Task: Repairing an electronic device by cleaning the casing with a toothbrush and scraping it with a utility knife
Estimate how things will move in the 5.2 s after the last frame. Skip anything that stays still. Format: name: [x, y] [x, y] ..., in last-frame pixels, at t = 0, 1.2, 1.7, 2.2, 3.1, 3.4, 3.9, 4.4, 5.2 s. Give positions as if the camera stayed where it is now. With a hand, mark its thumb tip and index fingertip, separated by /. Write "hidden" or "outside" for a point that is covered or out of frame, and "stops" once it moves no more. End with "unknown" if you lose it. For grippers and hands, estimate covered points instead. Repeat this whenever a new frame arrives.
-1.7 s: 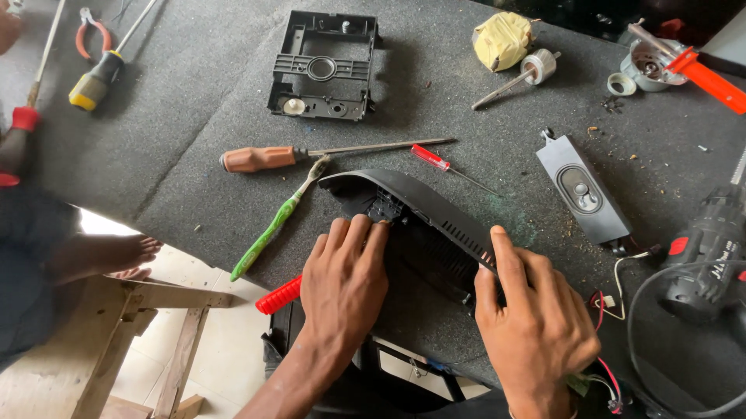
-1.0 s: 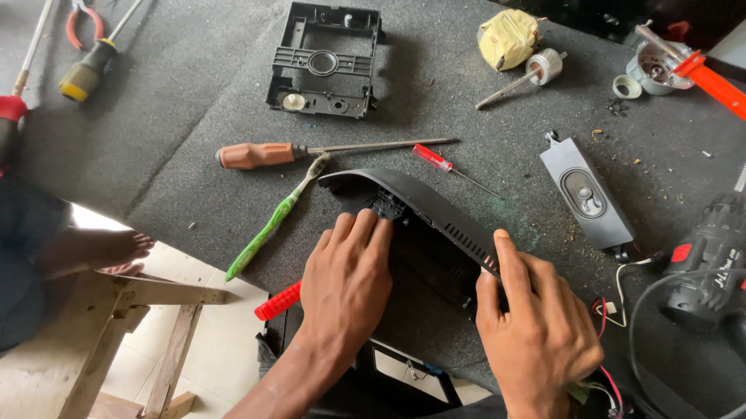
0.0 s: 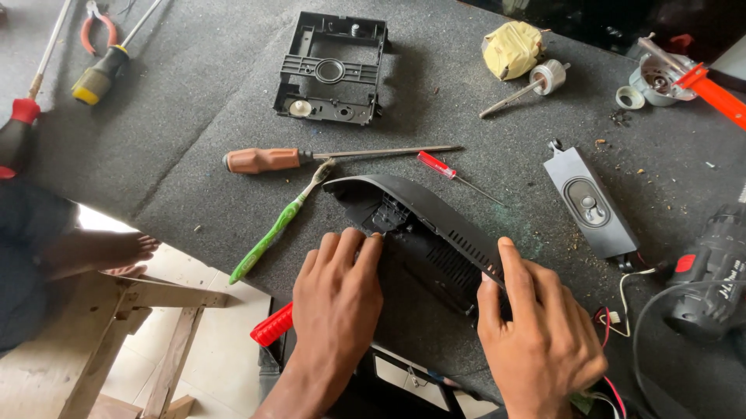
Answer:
red utility knife: [283, 320] [292, 303] [291, 300] [291, 290] [434, 364] [438, 327] [429, 287] [423, 286] [424, 285]
left hand: [364, 268]/[373, 255] [386, 242]/[387, 246] [375, 254]/[389, 236] [378, 259]/[385, 253] [392, 315]/[388, 313] [400, 308]/[388, 271] [354, 223]/[344, 206] [345, 216]/[319, 190] [344, 215]/[319, 183]
right hand: [498, 262]/[506, 240] [498, 264]/[508, 241] [495, 264]/[507, 239] [495, 263]/[505, 240] [459, 368]/[474, 324] [428, 342]/[447, 294] [441, 302]/[432, 255] [435, 296]/[420, 251] [438, 292]/[421, 251]

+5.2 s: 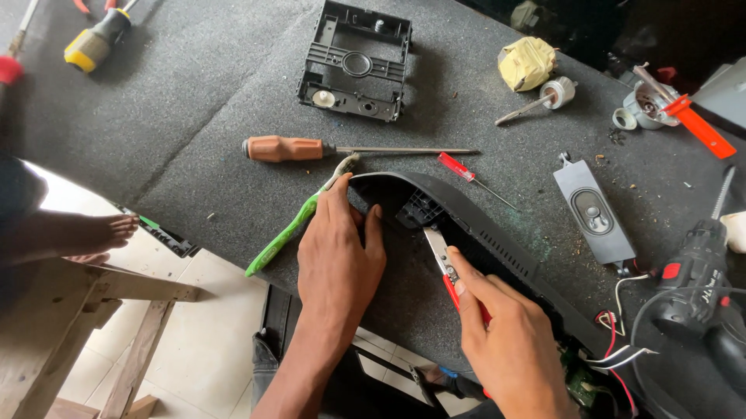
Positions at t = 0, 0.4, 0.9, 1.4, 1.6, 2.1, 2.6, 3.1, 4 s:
red utility knife: [452, 283] [435, 296] [567, 336] [581, 282] [579, 282] [573, 286] [569, 289] [571, 287] [564, 289]
green and white toothbrush: [295, 222] [295, 222] [314, 200] [377, 289] [416, 289] [398, 275] [390, 275] [338, 244] [369, 253]
left hand: [375, 210]/[351, 177] [375, 212]/[351, 177] [328, 228]/[306, 192] [365, 324]/[370, 292] [410, 322]/[410, 279] [386, 321]/[390, 272] [386, 313]/[386, 273] [332, 283]/[334, 243] [364, 287]/[361, 248]
right hand: [467, 291]/[450, 250] [447, 304]/[428, 260] [519, 323]/[534, 288] [555, 279]/[568, 253] [550, 279]/[568, 259] [535, 280]/[565, 262] [534, 280]/[561, 265] stops

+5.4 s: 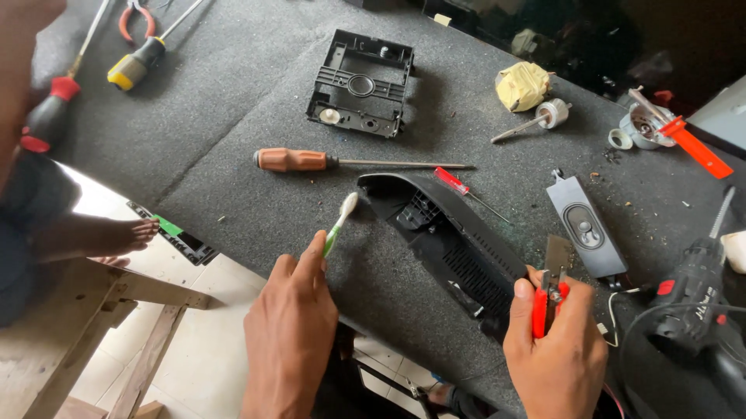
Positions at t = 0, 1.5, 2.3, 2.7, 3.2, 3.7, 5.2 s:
green and white toothbrush: [330, 240] [426, 292] [433, 275] [333, 248] [382, 266] [388, 263] [317, 245]
left hand: [321, 269]/[321, 234] [392, 336]/[417, 285] [398, 323]/[421, 269] [314, 284]/[324, 243] [368, 297]/[373, 263] [389, 298]/[380, 264] [312, 273]/[307, 245]

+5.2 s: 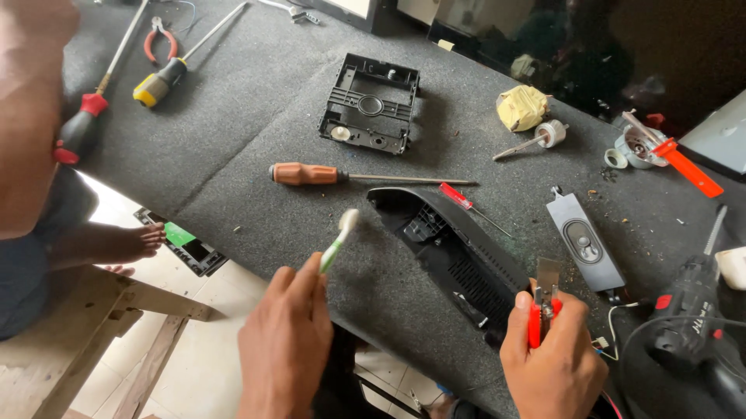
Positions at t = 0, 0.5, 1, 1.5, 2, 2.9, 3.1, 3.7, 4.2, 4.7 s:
green and white toothbrush: [329, 255] [345, 245] [339, 230] [368, 233] [354, 236] [383, 238] [355, 262] [353, 239] [381, 275] [320, 252]
left hand: [324, 281]/[319, 255] [334, 262]/[339, 244] [326, 247]/[329, 233] [354, 255]/[358, 241] [340, 259]/[339, 259] [375, 255]/[367, 266] [348, 280]/[338, 295] [347, 260]/[342, 256] [374, 301]/[368, 282] [317, 277]/[315, 262]
right hand: [523, 297]/[553, 297] [524, 300]/[552, 302] [523, 297]/[552, 299] [521, 298]/[548, 300] [521, 298]/[548, 298] [522, 295]/[547, 297] [521, 295]/[547, 295] [522, 293]/[549, 295] [518, 294]/[542, 299] [515, 300]/[536, 300]

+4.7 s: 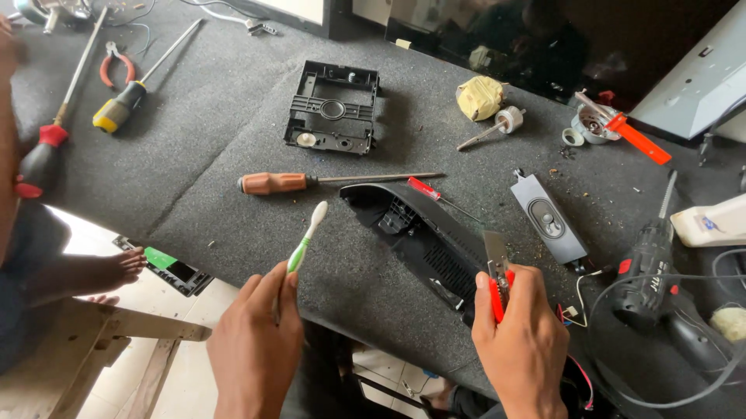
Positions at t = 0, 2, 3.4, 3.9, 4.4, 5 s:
long black plastic casing: [448, 263] [484, 285] [484, 285] [497, 294] stops
red utility knife: [499, 285] [441, 379] hidden [495, 402] [506, 399] [517, 407]
green and white toothbrush: [297, 256] [309, 240] stops
right hand: [483, 280]/[503, 277] [452, 383]/[432, 352] [632, 362]/[637, 338] [606, 347]/[607, 326] [607, 349]/[604, 328] [607, 351]/[604, 331]

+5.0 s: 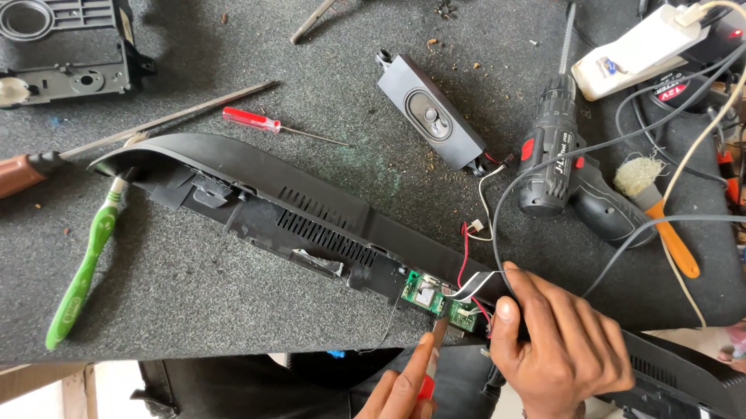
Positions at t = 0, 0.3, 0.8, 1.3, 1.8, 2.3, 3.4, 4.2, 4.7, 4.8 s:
long black plastic casing: [375, 258] [376, 260] [378, 257] [378, 257] [383, 254] [385, 256] stops
red utility knife: [430, 367] [434, 368] [435, 367] [441, 339] [425, 375] [433, 379] [434, 374] [432, 379] [433, 384] [432, 385]
left hand: [403, 382]/[427, 342] [423, 382]/[430, 336] [413, 374]/[429, 334] [416, 373]/[436, 333] [418, 366]/[439, 323] [429, 367]/[443, 323] [431, 365]/[445, 316] [423, 375]/[444, 322] [427, 373]/[446, 327] [433, 368]/[444, 325]
right hand: [509, 301]/[507, 262] [510, 299]/[508, 262] [511, 299]/[510, 262] [511, 299]/[511, 261] [495, 309]/[512, 251] stops

